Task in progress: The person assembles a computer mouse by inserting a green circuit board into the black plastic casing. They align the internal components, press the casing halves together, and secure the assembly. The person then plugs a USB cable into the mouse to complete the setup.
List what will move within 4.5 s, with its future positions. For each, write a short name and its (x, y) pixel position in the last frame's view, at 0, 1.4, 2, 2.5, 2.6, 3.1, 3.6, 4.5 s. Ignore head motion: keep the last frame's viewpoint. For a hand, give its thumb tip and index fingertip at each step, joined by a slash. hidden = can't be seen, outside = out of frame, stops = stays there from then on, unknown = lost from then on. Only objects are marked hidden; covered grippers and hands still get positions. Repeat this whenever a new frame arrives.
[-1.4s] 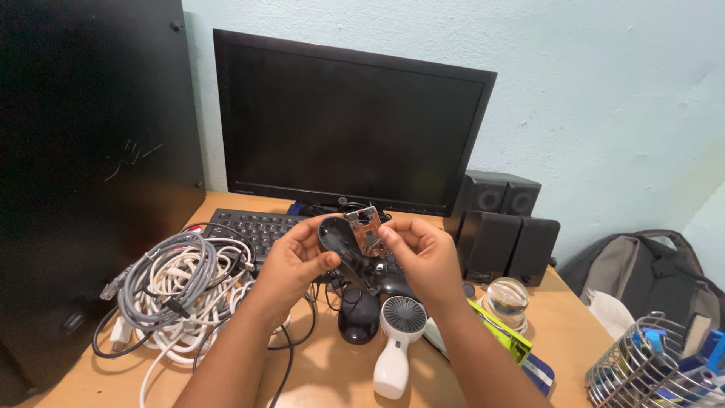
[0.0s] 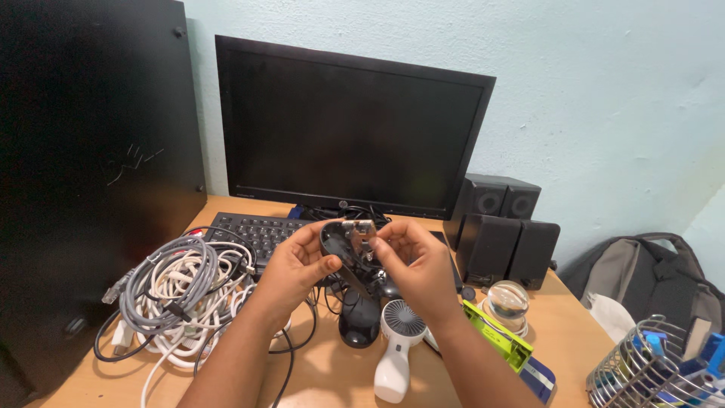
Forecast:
black mouse base casing: (346, 256) (352, 274) (355, 275) (355, 273) (357, 276) (338, 250) (337, 246) (354, 262)
green circuit board: (360, 236) (366, 247) (348, 254) (352, 258) (354, 261) (347, 247) (357, 255) (358, 253)
left hand: (343, 258)/(342, 226) (321, 248)/(354, 239) (319, 243)/(350, 234) (329, 245)/(352, 238) (330, 245)/(352, 239) (308, 222)/(329, 224) (321, 230)/(328, 223) (337, 246)/(341, 228)
right hand: (376, 244)/(377, 242) (384, 258)/(375, 239) (376, 257)/(359, 247) (361, 267)/(356, 252) (361, 270)/(356, 254) (392, 229)/(389, 217) (370, 252)/(372, 243) (372, 251)/(367, 236)

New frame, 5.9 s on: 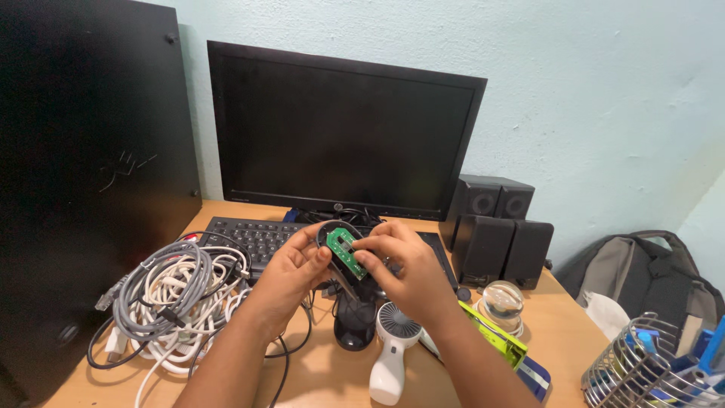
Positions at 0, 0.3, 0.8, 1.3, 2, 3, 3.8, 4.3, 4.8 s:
black mouse base casing: (347, 263) (343, 256) (345, 266) (353, 280) (352, 276) (343, 249) (339, 242) (342, 240) (346, 247)
green circuit board: (347, 253) (346, 247) (356, 247) (363, 239) (374, 243) (381, 238) (346, 243) (343, 241) (348, 244)
left hand: (329, 248)/(333, 229) (335, 254)/(334, 225) (322, 240)/(337, 238) (322, 243)/(349, 259) (325, 243)/(346, 253) (339, 273)/(330, 221) (340, 270)/(327, 220) (339, 266)/(324, 217) (344, 271)/(332, 222)
right hand: (359, 258)/(358, 247) (349, 270)/(356, 239) (379, 247)/(369, 232) (389, 234)/(376, 227) (387, 237)/(381, 220) (391, 233)/(385, 221) (373, 245)/(370, 247) (368, 246)/(368, 254) (371, 249)/(377, 255)

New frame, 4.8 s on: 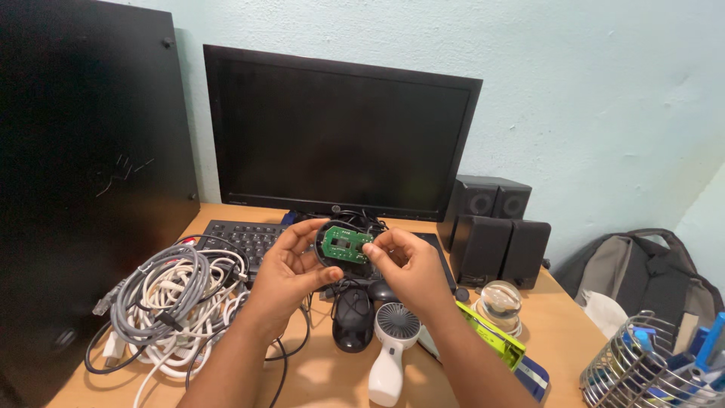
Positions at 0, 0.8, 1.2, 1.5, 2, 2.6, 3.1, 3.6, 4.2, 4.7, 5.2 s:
black mouse base casing: (343, 248) (343, 252) (332, 248) (333, 248) (333, 247) (333, 247) (334, 248) (319, 233) (309, 228) (313, 228) (320, 232)
green circuit board: (346, 245) (342, 245) (335, 233) (333, 237) (334, 235) (333, 237) (333, 242) (312, 226) (302, 222) (307, 222) (316, 226)
black mouse top cover: (383, 294) (383, 294) (383, 294) (383, 294) (383, 294) (383, 294) (383, 294) (383, 294) (388, 293) (403, 282) (389, 298)
left hand: (341, 272)/(329, 224) (329, 254)/(324, 225) (317, 247)/(317, 215) (319, 246)/(320, 216) (321, 249)/(323, 220) (319, 248)/(321, 218) (318, 246)/(321, 220) (278, 231)/(299, 210) (269, 230)/(285, 206) (275, 231)/(291, 210) (286, 232)/(300, 213)
right hand: (368, 250)/(374, 256) (358, 252)/(363, 246) (346, 262)/(356, 243) (348, 267)/(352, 251) (350, 261)/(355, 250) (349, 262)/(355, 251) (349, 265)/(348, 244) (389, 229)/(387, 233) (392, 305)/(391, 274) (394, 282)/(403, 273) (383, 287)/(389, 274)

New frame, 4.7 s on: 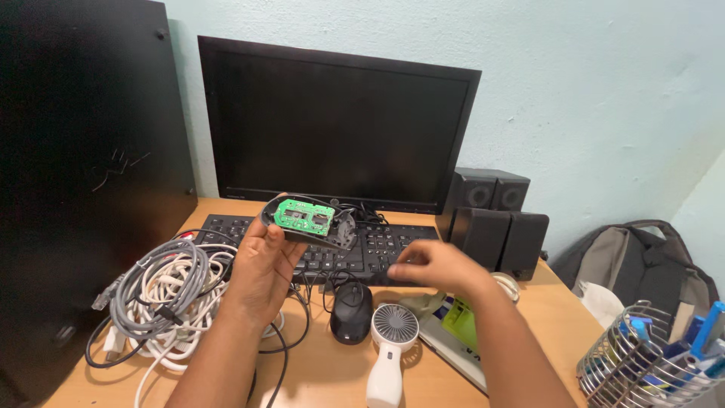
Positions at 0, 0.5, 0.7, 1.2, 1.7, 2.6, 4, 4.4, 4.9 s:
black mouse base casing: (312, 222) (319, 226) (320, 228) (331, 234) (331, 249) (339, 257) (338, 263) stops
green circuit board: (305, 216) (314, 220) (316, 223) (336, 229) (338, 242) (350, 255) (362, 260) stops
black mouse top cover: (402, 275) (388, 291) stops
left hand: (273, 225)/(289, 204) (283, 227)/(298, 208) (285, 230)/(300, 208) (300, 229)/(316, 215) (315, 234)/(322, 220) (350, 284)/(341, 232) (349, 289)/(336, 236) stops
right hand: (394, 276)/(403, 267) (383, 281)/(388, 267) (391, 241)/(388, 228) (375, 246)/(369, 220) (372, 245)/(366, 235) (364, 255)/(366, 242) (255, 382)/(250, 369) (296, 343)/(296, 334) (363, 275)/(361, 249)

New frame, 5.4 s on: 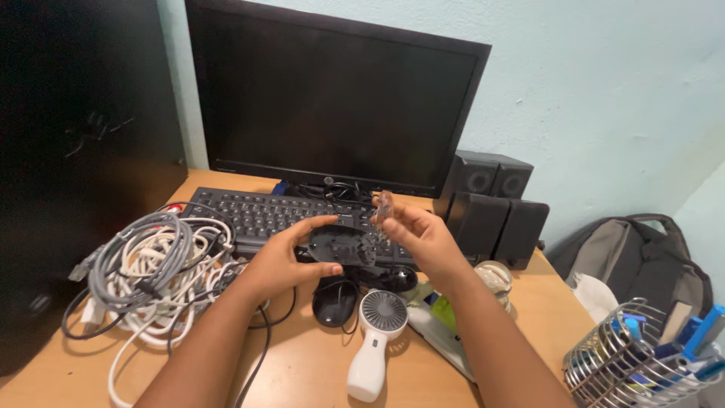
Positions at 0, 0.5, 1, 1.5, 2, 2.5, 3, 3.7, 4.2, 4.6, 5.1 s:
green circuit board: (383, 212) (395, 215) (352, 244) (344, 246) (343, 241) (345, 242) (345, 243) (343, 242) (342, 240) (343, 240) (344, 247)
left hand: (339, 273)/(335, 219) (342, 274)/(336, 217) (343, 281)/(337, 222) (343, 282)/(342, 224) (338, 266)/(340, 244) (339, 271)/(343, 245) (336, 271)/(341, 242) (335, 270)/(339, 248) (334, 268)/(339, 245) (335, 269)/(340, 245) (340, 279)/(347, 224)
right hand: (385, 227)/(375, 208) (418, 205)/(388, 202) (356, 265)/(354, 231) (347, 267)/(344, 239) (375, 237)/(367, 223) (382, 243)/(376, 236) (383, 239)/(384, 234) (384, 241)/(386, 236) (385, 237)/(384, 233) (386, 239)/(385, 234) (381, 239)/(376, 237)

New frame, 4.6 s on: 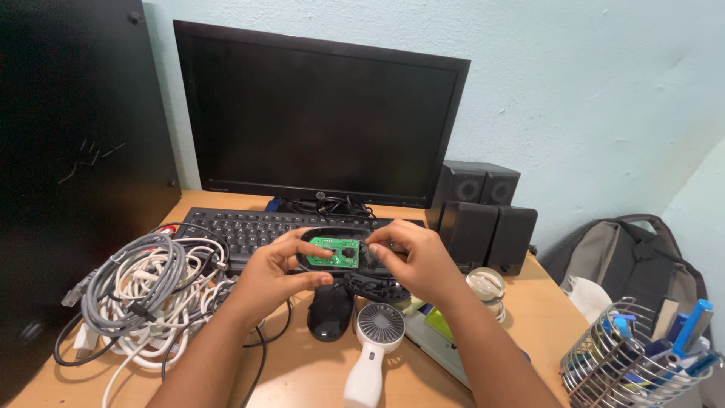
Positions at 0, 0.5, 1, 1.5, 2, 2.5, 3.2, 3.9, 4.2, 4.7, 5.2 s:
black mouse base casing: (340, 250) (340, 254) (341, 250) (338, 253) (341, 250) (341, 249) (337, 252) (333, 241) (314, 226) (310, 222) (307, 221)
green circuit board: (334, 252) (336, 258) (332, 252) (331, 257) (338, 253) (337, 253) (331, 255) (325, 242) (309, 227) (305, 223) (303, 223)
left hand: (328, 281)/(332, 257) (333, 290)/(338, 236) (331, 282)/(333, 239) (334, 284)/(331, 243) (335, 285)/(339, 245) (333, 279)/(337, 257) (334, 278)/(336, 255) (321, 267)/(323, 247) (309, 248)/(308, 229) (305, 243)/(300, 226) (305, 243)/(298, 224)
right hand: (376, 249)/(375, 244) (371, 249)/(367, 248) (371, 253)/(371, 252) (361, 258)/(366, 253) (366, 248)/(365, 244) (370, 250)/(370, 246) (355, 270)/(349, 246) (380, 234)/(375, 221) (379, 240)/(386, 243) (400, 309)/(388, 286) (386, 320)/(381, 297)

